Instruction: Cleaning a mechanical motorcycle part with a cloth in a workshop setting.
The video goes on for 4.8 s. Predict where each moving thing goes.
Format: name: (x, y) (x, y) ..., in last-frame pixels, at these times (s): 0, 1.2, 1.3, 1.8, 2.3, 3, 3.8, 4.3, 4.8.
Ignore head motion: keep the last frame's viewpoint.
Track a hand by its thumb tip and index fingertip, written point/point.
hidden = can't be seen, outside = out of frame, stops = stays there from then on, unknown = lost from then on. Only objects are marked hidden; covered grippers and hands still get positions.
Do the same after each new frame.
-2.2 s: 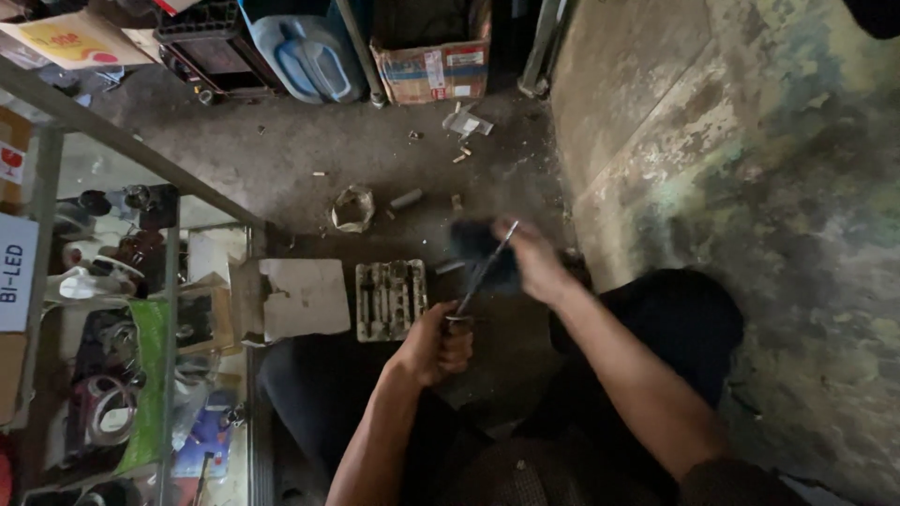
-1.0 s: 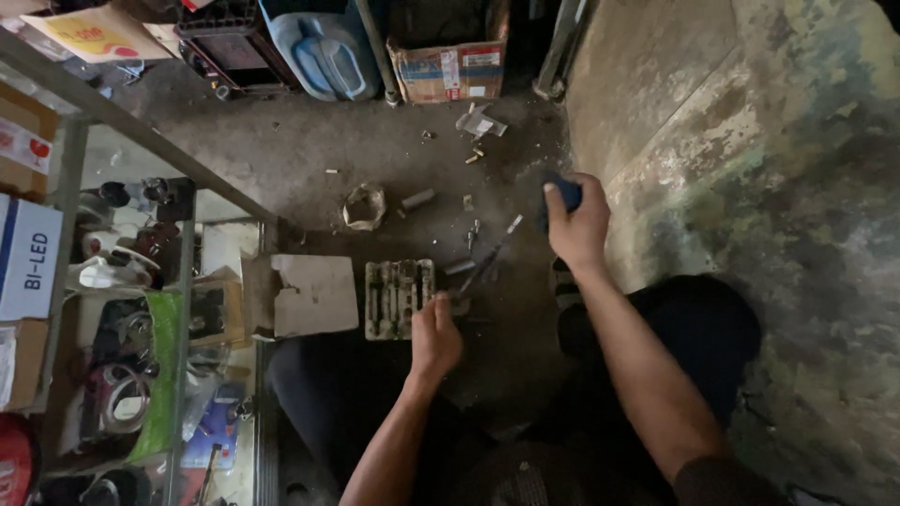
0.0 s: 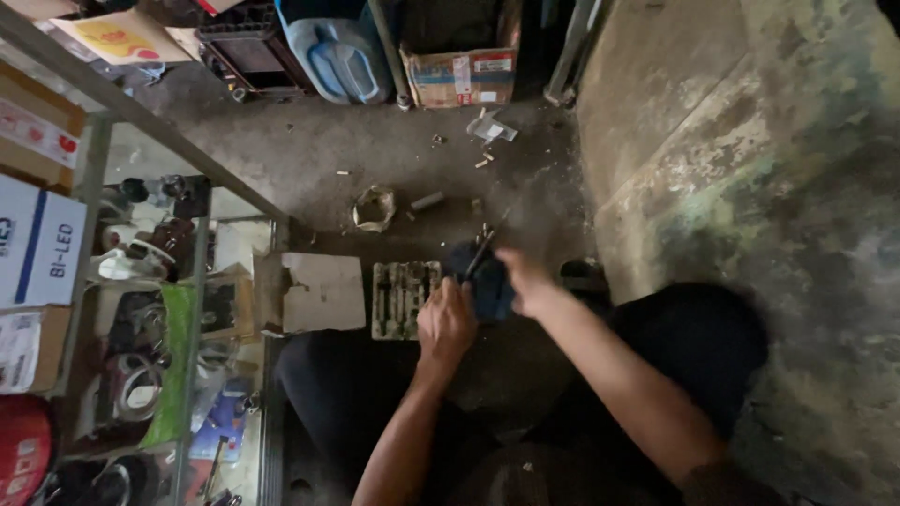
dark blue cloth: (482, 281) (480, 276) (488, 267) (466, 260) (494, 271) (489, 256) (503, 256) (486, 264) (481, 288)
thin metal shaft with collar: (474, 263) (482, 275) (482, 275) (441, 280) (474, 260) (466, 276) (481, 269) (461, 271) (420, 267)
left hand: (462, 285)/(453, 294) (451, 290)/(456, 310) (455, 292)/(456, 313) (430, 281)/(455, 286) (448, 288)/(457, 312) (470, 284)/(461, 288) (457, 289)/(453, 285) (471, 279)/(464, 272) (413, 266)/(419, 260)
right hand: (498, 247)/(483, 250) (509, 225)/(484, 245) (530, 214)/(491, 233) (472, 267)/(474, 245) (498, 232)/(501, 233) (490, 246)/(499, 229) (503, 234)/(499, 232) (476, 250)/(476, 236) (486, 244)/(465, 257)

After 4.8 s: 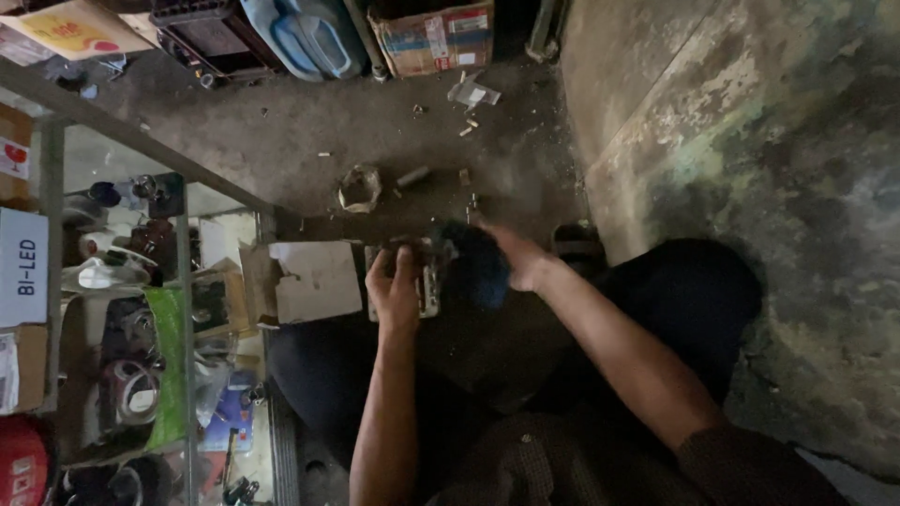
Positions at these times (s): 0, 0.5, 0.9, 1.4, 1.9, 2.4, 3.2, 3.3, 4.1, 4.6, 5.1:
dark blue cloth: (475, 263) (478, 277) (473, 279) (452, 263) (458, 270) (456, 268) (461, 262) (462, 267) (460, 248) (466, 266) (476, 262)
right hand: (476, 217)/(456, 232) (475, 239)/(454, 241) (455, 263)/(450, 249) (447, 271)/(467, 260) (452, 273)/(458, 256) (450, 272)/(459, 257) (463, 250)/(461, 245) (470, 250)/(462, 249) (449, 275)/(457, 238) (462, 262)/(462, 258) (500, 224)/(477, 224)

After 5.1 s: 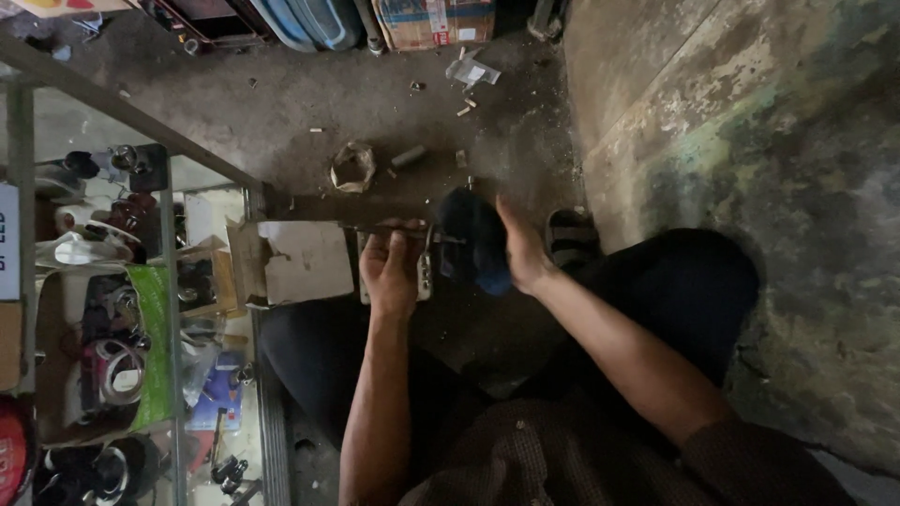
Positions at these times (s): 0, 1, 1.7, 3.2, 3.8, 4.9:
dark blue cloth: (472, 240) (467, 256) (470, 261) (480, 236) (520, 191) (433, 212)
thin metal shaft with collar: (406, 232) (410, 241) (403, 245) (463, 289) (476, 242) hidden
left hand: (399, 232)/(398, 222) (412, 245)/(410, 232) (418, 250)/(418, 238) (465, 297)/(468, 290) (458, 280)/(454, 255) (432, 264)/(424, 255)
right hand: (498, 202)/(474, 202) (461, 241)/(457, 238) (467, 236)/(463, 246) (495, 216)/(482, 209) (536, 168)/(528, 148) (432, 206)/(427, 196)

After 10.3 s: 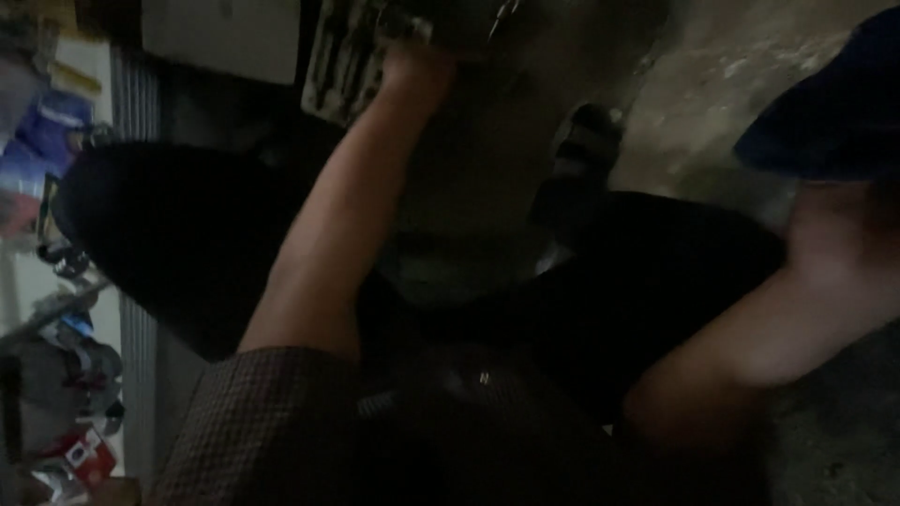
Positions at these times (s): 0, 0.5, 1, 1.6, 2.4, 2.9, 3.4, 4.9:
dark blue cloth: (832, 112) (899, 75) (822, 114) (661, 228) outside outside (867, 73) (726, 50)
left hand: (461, 78)/(456, 59) (818, 194)/(834, 75) (820, 142)/(899, 71) (791, 223)/(837, 140) outside (441, 73)/(441, 63) (465, 96)/(462, 74) (638, 184)/(684, 89)
right hand: outside outside (896, 129)/(836, 106) (823, 164)/(730, 105) outside outside outside (738, 91)/outside

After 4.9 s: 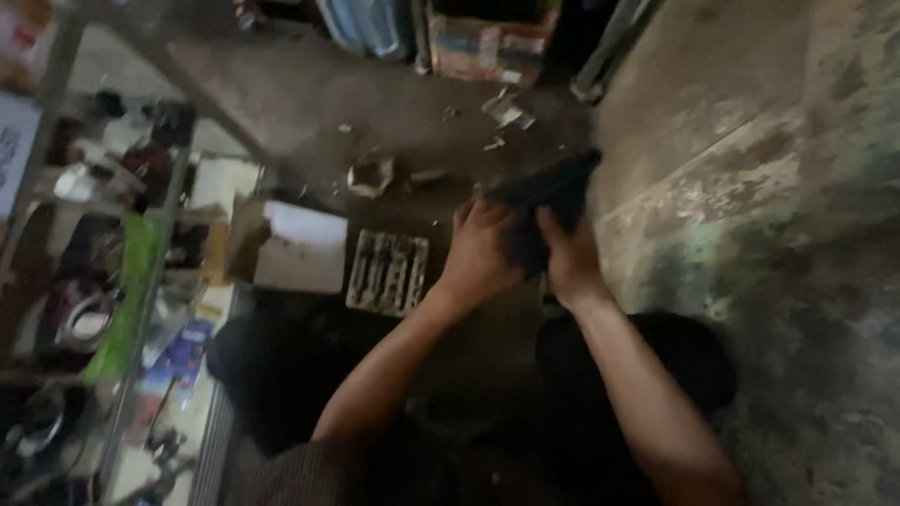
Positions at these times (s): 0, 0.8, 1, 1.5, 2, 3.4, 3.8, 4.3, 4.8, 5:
dark blue cloth: (541, 204) (557, 246) (556, 245) (579, 242) (539, 256) (573, 216) (563, 230) (553, 232) (583, 228) (567, 235)
short gray metal tube: hidden (521, 269) (525, 271) (532, 256) (491, 238) (551, 249) (546, 253) (518, 225) (515, 228) (519, 245)
left hand: (525, 252)/(525, 212) (536, 277)/(531, 258) (538, 277)/(535, 247) (550, 280)/(539, 242) (516, 261)/(510, 229) (545, 276)/(537, 247) (544, 282)/(536, 252) (500, 235)/(499, 222) (495, 228)/(491, 222) (495, 233)/(496, 230)
right hand: (546, 212)/(555, 188) (597, 208)/(559, 215) (586, 210)/(554, 240) (621, 206)/(595, 212) (550, 242)/(546, 236) (606, 220)/(575, 210) (601, 220)/(574, 212) (587, 218)/(566, 206) (607, 211)/(588, 205) (587, 211)/(570, 225)

